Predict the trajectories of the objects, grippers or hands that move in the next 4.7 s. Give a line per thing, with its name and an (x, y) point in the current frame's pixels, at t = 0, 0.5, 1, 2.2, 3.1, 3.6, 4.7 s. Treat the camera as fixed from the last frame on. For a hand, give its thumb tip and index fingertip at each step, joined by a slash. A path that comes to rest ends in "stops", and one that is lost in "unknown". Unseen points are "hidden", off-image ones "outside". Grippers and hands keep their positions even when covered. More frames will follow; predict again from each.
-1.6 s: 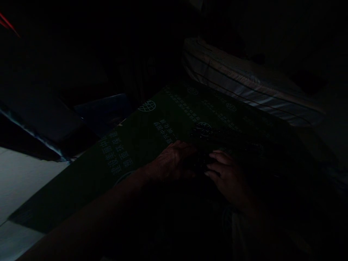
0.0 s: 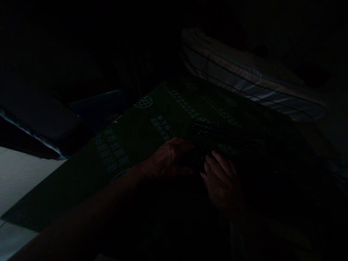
right hand: (204, 175)/(203, 167) (203, 175)/(201, 168) (204, 175)/(203, 169) (209, 173)/(206, 167) (219, 166)/(216, 161) (222, 164)/(217, 159) (226, 125)/(221, 126)

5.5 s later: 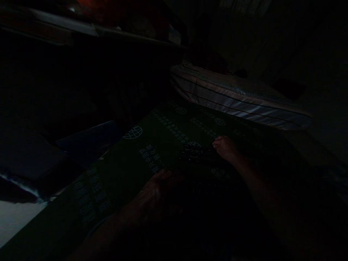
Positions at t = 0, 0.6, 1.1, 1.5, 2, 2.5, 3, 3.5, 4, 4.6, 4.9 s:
black keycap: hidden hidden hidden (211, 146) (209, 157) (206, 191) (205, 192) (204, 193) hidden hidden hidden
right hand: (215, 145)/(212, 148) (213, 145)/(211, 145) (212, 144)/(212, 146) (211, 145)/(212, 146) (211, 160)/(208, 160) (210, 204)/(205, 199) (209, 204)/(203, 200) (209, 206)/(203, 201) (206, 214)/(202, 201) (202, 217)/(203, 201) (206, 219)/(205, 205)

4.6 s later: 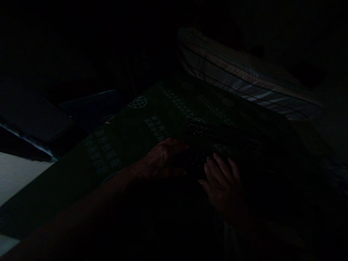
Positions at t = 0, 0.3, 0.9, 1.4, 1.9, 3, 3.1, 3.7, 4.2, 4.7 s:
left hand: (186, 173)/(191, 148) (186, 172)/(191, 148) (184, 171)/(190, 147) (185, 171)/(190, 147) (184, 168)/(190, 147) (183, 160)/(186, 149) (183, 159)/(186, 149) (183, 170)/(189, 148) (182, 160)/(185, 148) (185, 165)/(188, 147)
right hand: (201, 180)/(202, 167) (204, 181)/(204, 171) (208, 177)/(207, 169) (224, 169)/(220, 162) (226, 168)/(220, 161) (228, 128)/(225, 127) (227, 125)/(223, 124) (221, 124)/(217, 122) stops

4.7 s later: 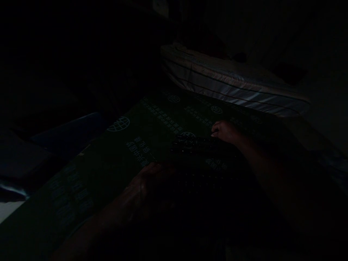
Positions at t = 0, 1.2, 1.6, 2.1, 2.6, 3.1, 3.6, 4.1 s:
black keycap: (212, 134) (205, 182) (205, 182) (206, 183) hidden hidden hidden hidden
left hand: (174, 197)/(177, 172) (176, 203)/(179, 171) stops
right hand: (212, 136)/(211, 135) (209, 196)/(206, 197) (209, 196)/(206, 199) (208, 197)/(207, 200) (207, 205)/(200, 199) (201, 211)/(199, 199) (205, 209)/(204, 198) (226, 194)/(223, 188)

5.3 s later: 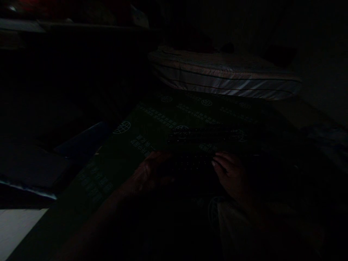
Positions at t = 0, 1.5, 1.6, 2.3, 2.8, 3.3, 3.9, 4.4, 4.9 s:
right hand: (215, 163)/(212, 160) (215, 162)/(211, 160) (215, 162)/(211, 160) (215, 162)/(211, 160) (215, 162)/(212, 160) (215, 163)/(212, 160) (216, 162)/(212, 159) (217, 139)/(214, 141) (209, 125)/(208, 127)

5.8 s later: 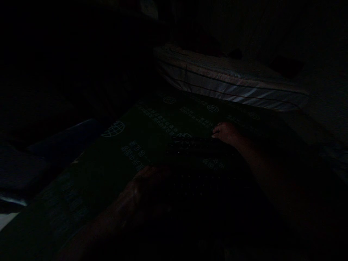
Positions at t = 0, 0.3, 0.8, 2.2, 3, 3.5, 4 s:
black keycap: hidden (213, 135) (214, 157) (209, 183) hidden hidden hidden
left hand: (166, 189)/(168, 174) (166, 189)/(168, 174) (172, 201)/(173, 172) stops
right hand: (213, 136)/(213, 136) (212, 137)/(213, 136) (215, 160)/(215, 158) (211, 197)/(210, 199) (211, 210)/(206, 200) (208, 212)/(206, 202) (211, 210)/(209, 199)

